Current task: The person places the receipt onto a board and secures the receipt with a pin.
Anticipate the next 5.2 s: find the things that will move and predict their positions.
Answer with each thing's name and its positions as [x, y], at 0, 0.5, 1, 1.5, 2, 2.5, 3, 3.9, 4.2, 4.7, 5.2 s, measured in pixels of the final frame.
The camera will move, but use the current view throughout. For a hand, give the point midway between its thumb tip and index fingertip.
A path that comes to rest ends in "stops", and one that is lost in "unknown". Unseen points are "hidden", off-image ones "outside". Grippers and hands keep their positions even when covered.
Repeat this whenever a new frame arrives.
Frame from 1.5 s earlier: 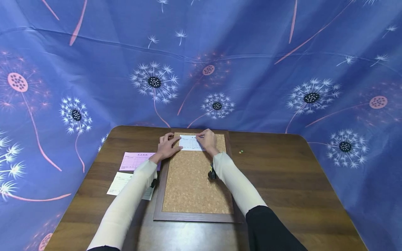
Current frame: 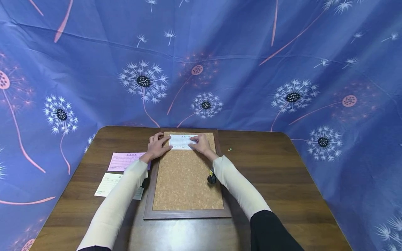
pink receipt: [128, 161] [128, 161] [128, 161] [128, 161] [128, 161] [128, 161] [130, 161] [131, 161] [130, 162] [130, 161] [132, 152]
left hand: [174, 141] [172, 147] [168, 154] [161, 161] [145, 164] [127, 161] [115, 160] [117, 162] [113, 159] [113, 157] [115, 149]
right hand: [193, 142] [198, 152] [208, 156] [220, 162] [224, 167] [228, 171] stops

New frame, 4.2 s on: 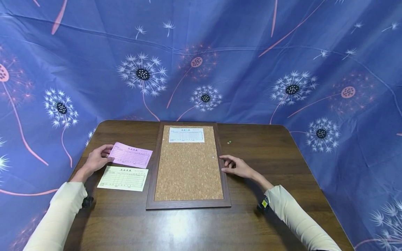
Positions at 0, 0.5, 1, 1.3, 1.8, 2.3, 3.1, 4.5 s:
pink receipt: [131, 155] [131, 155] [133, 146] [138, 143] [157, 141] [170, 147] [179, 150] [187, 154]
left hand: [114, 153] [113, 150] [116, 143] [120, 139] [140, 137] [154, 141] [163, 147] [172, 152]
right hand: [226, 165] [226, 165] [226, 164] [226, 157] [207, 155] [189, 154] [198, 151] [207, 152]

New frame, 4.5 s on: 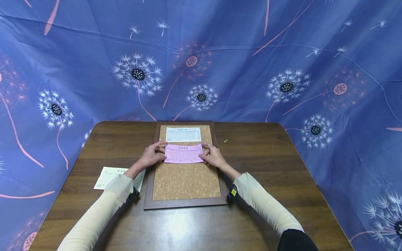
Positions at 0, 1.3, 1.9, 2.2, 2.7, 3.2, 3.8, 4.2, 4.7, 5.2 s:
right hand: [203, 151] [204, 156] [205, 158] [213, 155] [231, 144] [232, 141] [231, 143] [236, 145] [235, 147] [230, 147]

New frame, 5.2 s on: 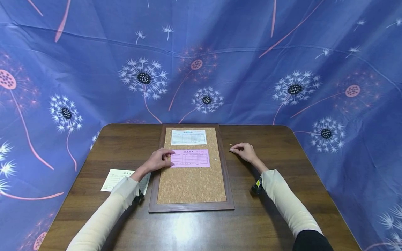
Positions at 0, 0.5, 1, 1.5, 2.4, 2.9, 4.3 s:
green push pin: [231, 150] [233, 151] [230, 151] [230, 152] [237, 157] [237, 157] [233, 153]

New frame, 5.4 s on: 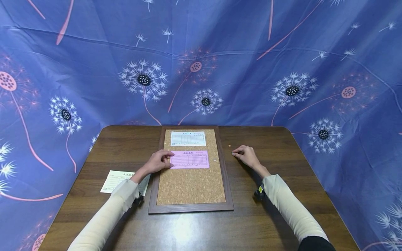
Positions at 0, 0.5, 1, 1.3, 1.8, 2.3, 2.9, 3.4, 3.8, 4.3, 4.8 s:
green push pin: [233, 153] [231, 151] [221, 148] [214, 146] [203, 147] [193, 150] [187, 151] stops
right hand: [237, 154] [235, 152] [225, 148] [218, 147] [207, 148] [197, 151] [191, 152] stops

